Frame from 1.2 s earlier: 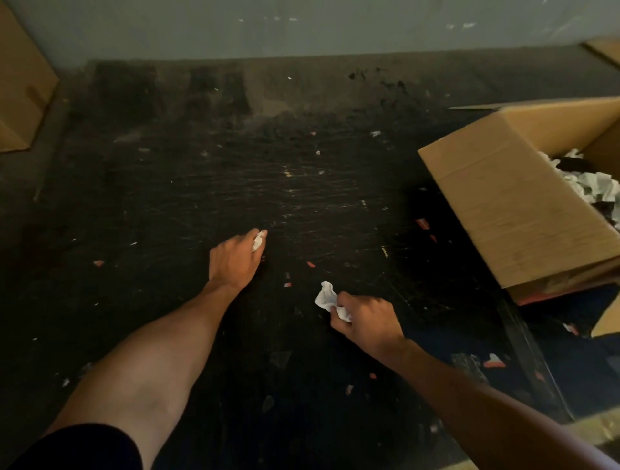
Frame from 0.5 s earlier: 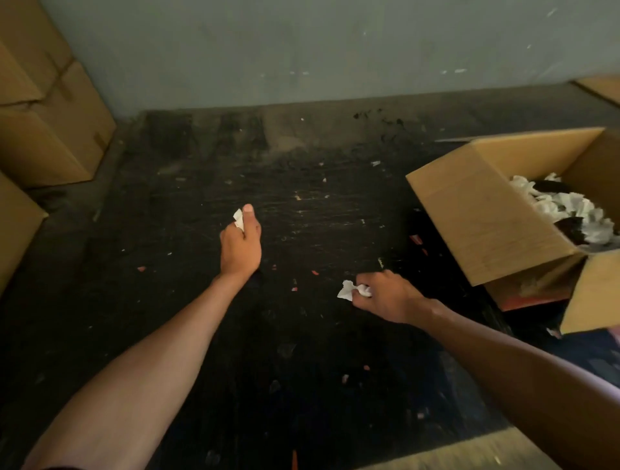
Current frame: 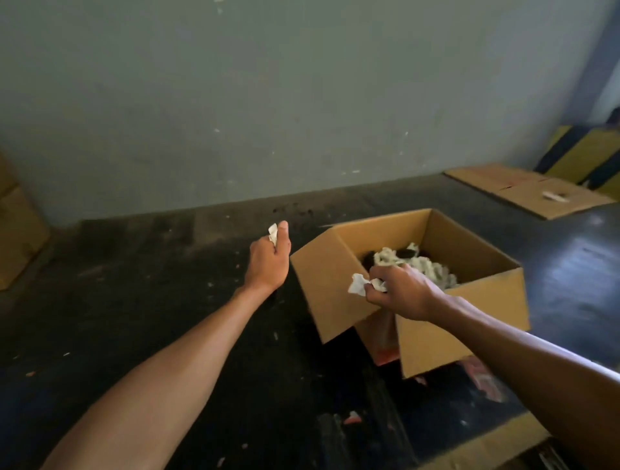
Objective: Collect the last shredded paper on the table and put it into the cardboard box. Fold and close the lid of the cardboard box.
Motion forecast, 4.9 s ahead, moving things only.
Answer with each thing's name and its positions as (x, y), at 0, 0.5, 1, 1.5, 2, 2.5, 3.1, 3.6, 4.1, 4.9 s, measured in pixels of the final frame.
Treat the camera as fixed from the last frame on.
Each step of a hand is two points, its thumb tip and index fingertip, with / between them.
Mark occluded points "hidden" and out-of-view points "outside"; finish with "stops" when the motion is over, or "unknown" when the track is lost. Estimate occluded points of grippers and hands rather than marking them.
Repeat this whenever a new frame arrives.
small white paper scrap: (273, 234) (419, 219) (399, 232) hidden hidden hidden hidden hidden hidden hidden
crumpled white paper scrap: (364, 285) (495, 252) (436, 243) hidden hidden hidden hidden hidden hidden hidden
left hand: (284, 223)/(282, 261) (427, 213)/(419, 245) (411, 229)/(399, 247) (408, 278)/(389, 267) (406, 283)/(387, 276) (407, 272)/(385, 260) (415, 271)/(410, 270) (386, 289)/(362, 264) (399, 286)/(364, 279) (357, 311)/(315, 309)
right hand: (365, 289)/(377, 292) (495, 253)/(510, 264) (442, 253)/(436, 250) (416, 263)/(400, 256) (408, 247)/(404, 249) (415, 262)/(401, 255) (451, 257)/(434, 251) (514, 268)/(518, 279) (553, 245)/(553, 253) (496, 271)/(484, 262)

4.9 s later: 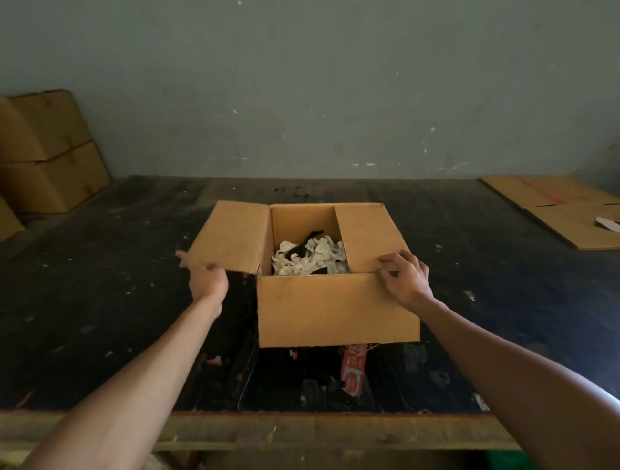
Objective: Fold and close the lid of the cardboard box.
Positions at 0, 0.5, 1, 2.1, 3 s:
left hand: (215, 266)/(176, 254) (312, 268)/(313, 263) (282, 240)/(300, 256) (285, 220)/(268, 217) (272, 218)/(256, 216)
right hand: (377, 267)/(378, 259) (414, 297)/(400, 264) (422, 307)/(411, 266) (379, 200)/(388, 194) (387, 155)/(376, 159)

